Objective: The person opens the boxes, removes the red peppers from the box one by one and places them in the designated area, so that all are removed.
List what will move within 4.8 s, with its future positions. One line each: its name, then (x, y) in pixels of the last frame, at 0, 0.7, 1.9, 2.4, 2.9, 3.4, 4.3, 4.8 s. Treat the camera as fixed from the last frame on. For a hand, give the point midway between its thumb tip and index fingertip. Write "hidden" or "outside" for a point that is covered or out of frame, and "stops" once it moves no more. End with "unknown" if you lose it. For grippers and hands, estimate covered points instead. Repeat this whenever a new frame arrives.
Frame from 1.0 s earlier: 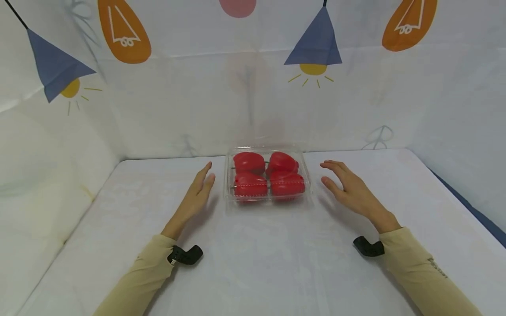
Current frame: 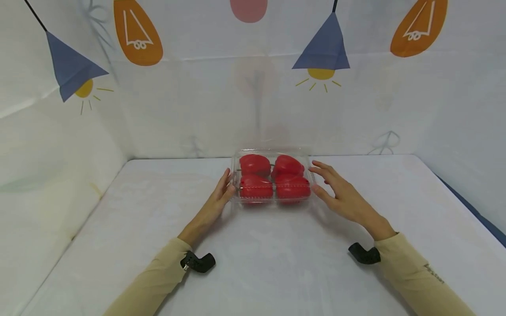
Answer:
left hand: (232, 178) (238, 187) stops
right hand: (313, 181) (301, 192) (303, 191) (305, 194) (306, 194) (305, 194) (307, 189) (315, 160)

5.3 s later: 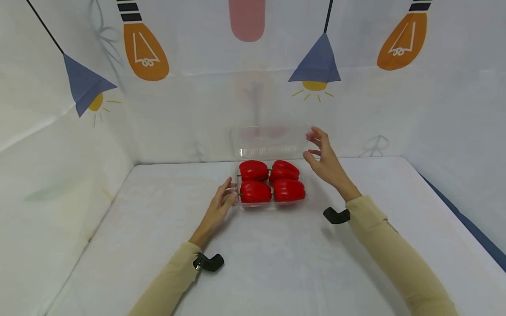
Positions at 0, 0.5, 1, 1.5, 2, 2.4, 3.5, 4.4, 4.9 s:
right hand: (310, 140) (306, 140) (305, 145) (292, 181) (286, 191) (285, 192) (286, 192) (289, 192) (290, 191)

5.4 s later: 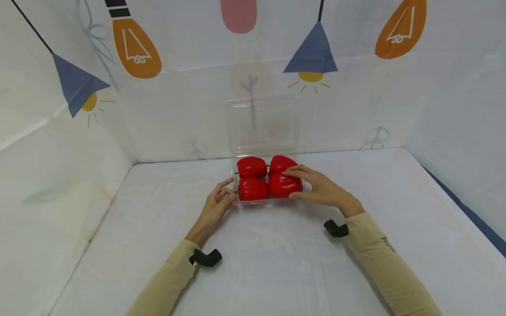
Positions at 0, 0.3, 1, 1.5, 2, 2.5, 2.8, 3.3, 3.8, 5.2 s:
red bell pepper: (285, 184) (286, 185) (290, 182) (293, 179) (295, 175) (298, 172) (301, 168) (301, 166) (302, 162) (313, 157)
right hand: (289, 186) (289, 188) (294, 181) (299, 178) (301, 174) (303, 172) (305, 170) (306, 166) (309, 162) (323, 154)

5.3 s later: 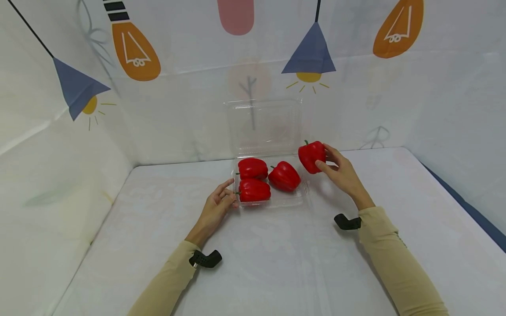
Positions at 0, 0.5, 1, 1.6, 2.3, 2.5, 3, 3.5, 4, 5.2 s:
right hand: (323, 154) (324, 154) (326, 155) (329, 159) (334, 159) (334, 159) (335, 158) (337, 156) (341, 155) (333, 152)

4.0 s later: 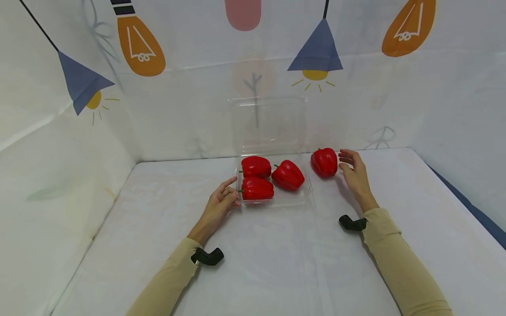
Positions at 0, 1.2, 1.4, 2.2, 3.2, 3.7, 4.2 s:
right hand: (346, 155) (339, 152) (335, 151) (313, 160) (291, 175) stops

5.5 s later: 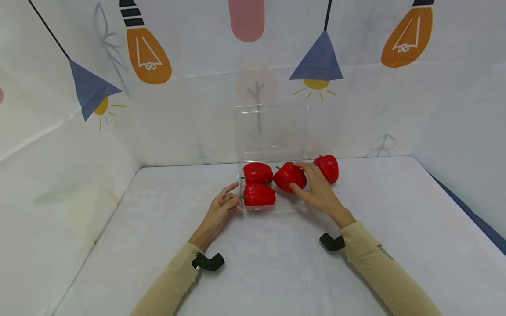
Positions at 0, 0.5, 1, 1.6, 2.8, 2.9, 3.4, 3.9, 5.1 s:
red bell pepper: (290, 178) (291, 176) (295, 172) (303, 167) (312, 164) (314, 162) (319, 159) (329, 157) (340, 156)
right hand: (294, 178) (297, 176) (304, 171) (312, 166) (324, 161) (327, 160) (333, 156) (344, 151) (358, 152)

